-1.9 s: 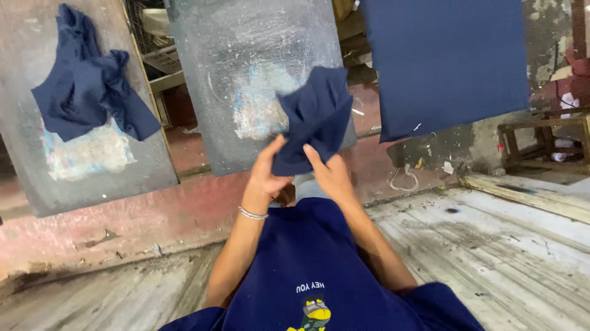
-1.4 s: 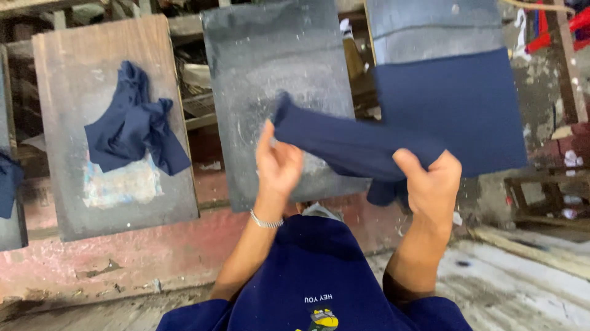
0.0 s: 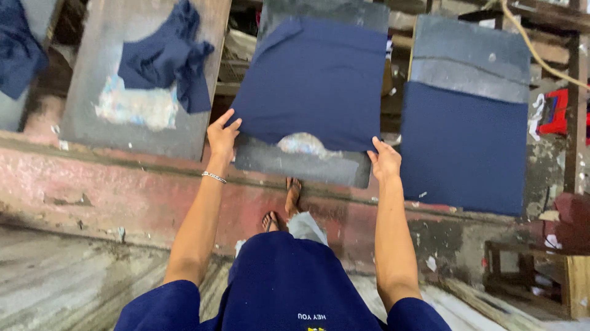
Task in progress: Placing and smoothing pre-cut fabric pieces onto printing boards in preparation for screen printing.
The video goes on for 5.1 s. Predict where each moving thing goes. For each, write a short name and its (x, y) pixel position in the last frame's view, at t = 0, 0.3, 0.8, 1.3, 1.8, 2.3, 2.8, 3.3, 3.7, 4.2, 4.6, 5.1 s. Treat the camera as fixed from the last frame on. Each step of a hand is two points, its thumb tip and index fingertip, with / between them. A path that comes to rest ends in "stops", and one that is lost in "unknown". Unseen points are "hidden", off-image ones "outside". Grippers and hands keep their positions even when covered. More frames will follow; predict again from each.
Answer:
navy fabric piece: (313, 85) (309, 109) (311, 124) (315, 121) (318, 120) (315, 121) stops
left hand: (241, 120)/(233, 108) (233, 147)/(225, 136) (233, 174)/(226, 163) (233, 175)/(227, 165) (283, 65)/(277, 62) (259, 46)/(254, 43) (292, 132)/(287, 109) (200, 233)/(196, 217) (175, 220)/(174, 215) (96, 122)/(108, 120) (152, 41)/(143, 34) (130, 53)/(135, 59)
right hand: (374, 139)/(378, 142) (377, 167)/(375, 170) (378, 185)/(379, 190) (370, 188)/(371, 192) (385, 75)/(394, 89) (389, 75)/(391, 88) (319, 132)/(347, 122) (258, 144)/(284, 128) (286, 132)/(310, 123) (249, 42)/(278, 40) (217, 52)/(231, 44) (141, 75)/(123, 89)

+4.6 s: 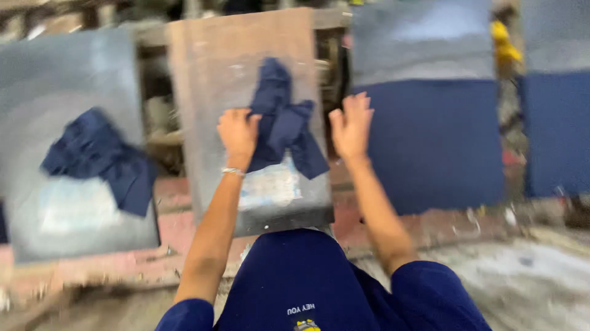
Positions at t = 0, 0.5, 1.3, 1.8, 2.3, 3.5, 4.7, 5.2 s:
navy fabric piece: (281, 120) (287, 133) (227, 234) (194, 89) (228, 83) (230, 134) (246, 192) (249, 169)
left hand: (258, 117)/(249, 114) (263, 147)/(269, 151) (130, 200)/(144, 201) outside (159, 137)/(132, 126) (166, 202)/(163, 194) (188, 271)/(181, 261) (179, 230)/(173, 222)
right hand: (335, 112)/(346, 99) (285, 168)/(265, 184) (311, 269)/(327, 268) (348, 36)/(365, 31) (305, 123)/(321, 122) (313, 174)/(314, 177) (343, 238)/(352, 237) (336, 192)/(335, 195)

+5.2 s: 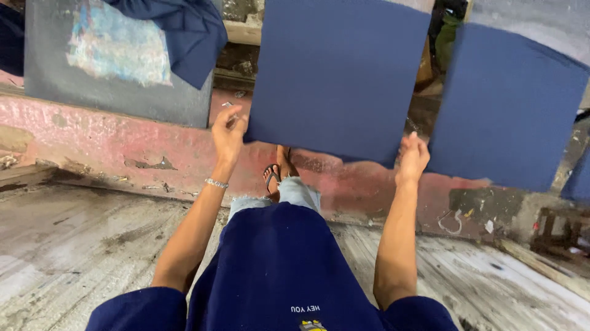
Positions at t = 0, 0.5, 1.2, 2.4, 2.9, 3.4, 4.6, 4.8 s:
navy fabric piece: (184, 32) (184, 32) (206, 36) (178, 101) outside outside (118, 35) (123, 47)
left hand: (246, 119)/(242, 108) (176, 30)/(157, 13) outside/(63, 11) outside outside outside outside (1, 107)/outside
right hand: (413, 133)/(407, 138) (353, 67)/(364, 58) (126, 66)/(108, 71) (107, 108)/(119, 122) outside outside (200, 119)/(205, 124) (202, 131)/(208, 137)

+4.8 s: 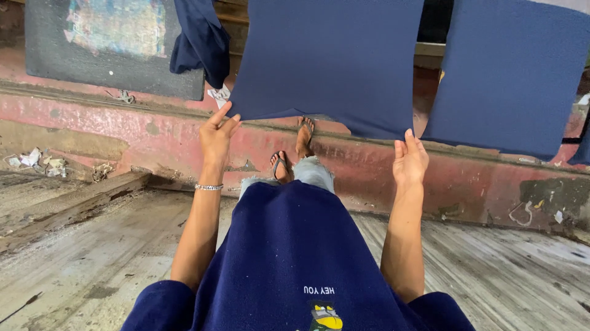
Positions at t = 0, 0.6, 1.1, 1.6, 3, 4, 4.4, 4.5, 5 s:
navy fabric piece: (330, 60) (327, 54) (332, 65) (334, 70) (364, 71) stops
navy fabric piece: (200, 41) (200, 41) (200, 41) (200, 41) (152, 66) outside outside outside outside
left hand: (238, 118)/(230, 104) (237, 99)/(229, 89) outside outside outside/(9, 20) outside outside outside outside
right hand: (409, 132)/(409, 137) (408, 114)/(401, 121) outside outside (28, 66)/(42, 69) outside outside outside (204, 10)/(211, 15)

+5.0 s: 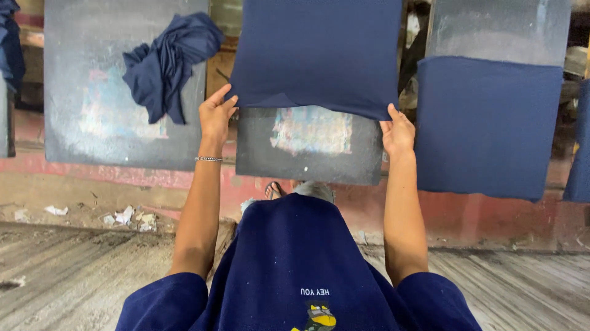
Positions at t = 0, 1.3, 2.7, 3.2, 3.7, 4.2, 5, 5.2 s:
navy fabric piece: (316, 53) (313, 126) (308, 110) stops
navy fabric piece: (169, 66) (169, 66) (182, 54) (174, 82) (117, 129) (54, 129) (126, 34) (144, 46)
left hand: (238, 96)/(229, 82) (236, 180)/(229, 166) (168, 63)/(146, 51) (121, 106)/(139, 110) (21, 124)/(51, 138) outside (72, 36)/(79, 28) (74, 66)/(63, 64)
right hand: (392, 104)/(391, 106) (388, 189)/(388, 196) (393, 38)/(388, 41) (132, 116)/(123, 128) (84, 167)/(84, 174) outside/(21, 77) outside outside

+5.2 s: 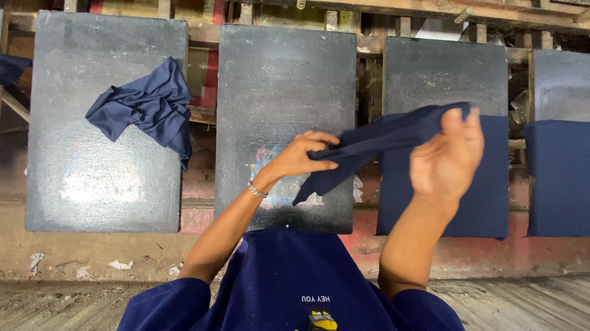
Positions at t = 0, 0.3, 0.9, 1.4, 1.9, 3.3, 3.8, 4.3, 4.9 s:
navy fabric piece: (373, 143) (373, 100) (304, 44) (291, 94) (289, 110) (281, 195) (283, 174) (287, 168) (290, 159)
left hand: (334, 165)/(317, 163) (280, 84)/(255, 87) (205, 75)/(206, 56) (236, 131)/(222, 132) (222, 126)/(222, 127) (209, 237)/(203, 225) (212, 242)/(206, 227) (224, 117)/(223, 119) (218, 100)/(214, 96)
right hand: (451, 114)/(476, 104) (492, 7)/(499, 12) (397, 79)/(399, 83) (360, 143)/(361, 149) (371, 147)/(372, 155) (365, 241)/(370, 249) (355, 236)/(356, 238) (358, 130)/(351, 132) (362, 109)/(360, 117)

